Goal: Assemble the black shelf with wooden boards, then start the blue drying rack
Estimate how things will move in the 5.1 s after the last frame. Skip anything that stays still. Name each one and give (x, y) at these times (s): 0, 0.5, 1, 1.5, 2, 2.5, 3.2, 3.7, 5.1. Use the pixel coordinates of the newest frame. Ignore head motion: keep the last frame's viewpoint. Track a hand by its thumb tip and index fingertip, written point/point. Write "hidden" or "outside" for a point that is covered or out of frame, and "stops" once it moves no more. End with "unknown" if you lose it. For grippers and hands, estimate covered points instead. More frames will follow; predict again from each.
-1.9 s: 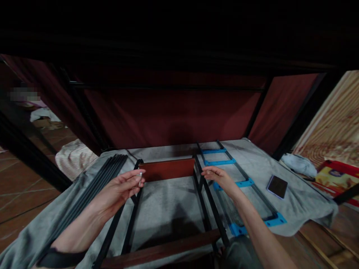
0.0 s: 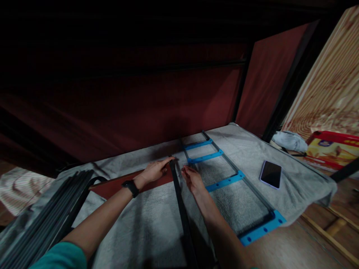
black metal shelf with wooden boards: (140, 222) (139, 218) (139, 220) (141, 231) (139, 226) (135, 228) (136, 223) (135, 224) (135, 230)
small silver screw: (182, 170) (176, 163) hidden hidden hidden (173, 164) (173, 163) (172, 162) hidden
left hand: (166, 170)/(174, 158) (170, 168)/(175, 157) (168, 169)/(168, 154) (154, 173)/(154, 175) (164, 171)/(168, 157) (167, 171)/(174, 163) (168, 170)/(174, 162) (167, 170)/(171, 160) (166, 171)/(170, 161)
right hand: (184, 168)/(184, 167) (179, 164)/(180, 163) (178, 163)/(179, 162) (175, 165)/(177, 163) (177, 164)/(178, 162) (176, 166)/(176, 165) (179, 161)/(179, 161) (176, 161)/(176, 161) (174, 163)/(172, 165)

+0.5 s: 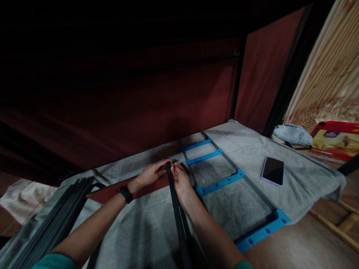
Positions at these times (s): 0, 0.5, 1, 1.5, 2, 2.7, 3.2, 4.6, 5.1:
black metal shelf with wooden boards: (137, 224) (137, 226) (139, 237) (137, 232) (133, 234) (133, 229) (132, 230) (133, 237) (132, 236)
left hand: (166, 171)/(171, 160) (164, 172)/(164, 156) (151, 177)/(150, 179) (160, 175)/(164, 160) (163, 174)/(170, 166) (164, 173)/(170, 165) (163, 173)/(167, 163) stops
right hand: (175, 166)/(177, 165) (175, 166)/(176, 164) (170, 168)/(172, 166) (173, 166)/(174, 165) (172, 169)/(173, 167) (174, 163)/(175, 163) (172, 163)/(172, 163) (170, 166)/(168, 167) (170, 165)/(167, 164)

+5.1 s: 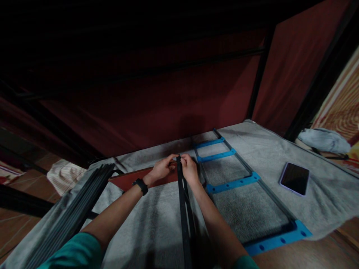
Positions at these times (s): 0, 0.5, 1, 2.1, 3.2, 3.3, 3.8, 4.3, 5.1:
right hand: (183, 160)/(180, 159) (182, 159)/(180, 158) (183, 159)/(181, 155) (182, 159)/(180, 157) (192, 172)/(187, 169) (191, 177)/(186, 174) (190, 176)/(184, 173) stops

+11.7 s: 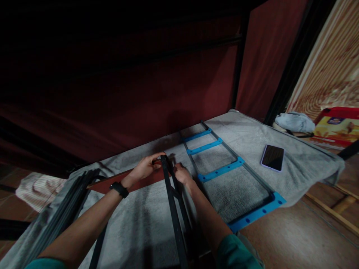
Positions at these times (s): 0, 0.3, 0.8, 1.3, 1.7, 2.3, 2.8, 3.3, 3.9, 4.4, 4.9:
black metal shelf with wooden boards: (135, 219) (135, 219) (136, 217) (136, 219) (137, 218) (138, 218) (139, 221) (135, 227) (129, 237) outside outside
left hand: (164, 166)/(166, 156) (163, 167)/(166, 156) (164, 166)/(167, 156) (163, 167)/(167, 156) (163, 166)/(167, 156) (164, 166)/(168, 156) (156, 168)/(159, 152) (69, 194)/(78, 197) (74, 192)/(75, 194) outside unknown
right hand: (176, 170)/(174, 169) (174, 171)/(174, 168) (175, 171)/(173, 169) (175, 172)/(173, 168) (176, 172)/(174, 169) (175, 174)/(173, 168) (176, 174)/(173, 171) (170, 160)/(167, 164) (161, 161)/(161, 164) (84, 127)/(106, 136) (91, 227)/(117, 188)

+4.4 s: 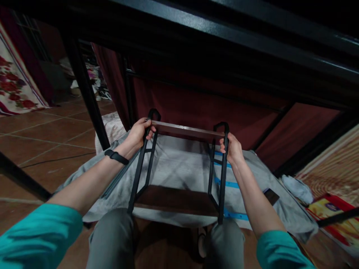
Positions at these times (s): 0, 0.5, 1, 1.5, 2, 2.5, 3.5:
black metal shelf with wooden boards: (181, 164) (181, 165) (183, 169) (181, 172) (183, 169) (182, 172) (178, 169)
left hand: (153, 122)/(151, 123) (140, 138)/(143, 138) (137, 149)/(142, 150) (132, 156)/(137, 158) (133, 154)/(140, 154) (132, 154)/(141, 153) (128, 151)/(127, 148)
right hand: (228, 132)/(225, 136) (240, 157)/(230, 153) (240, 169)/(230, 164) (242, 174)/(231, 167) (244, 173)/(233, 167) (240, 172)/(231, 166) (234, 174)/(233, 168)

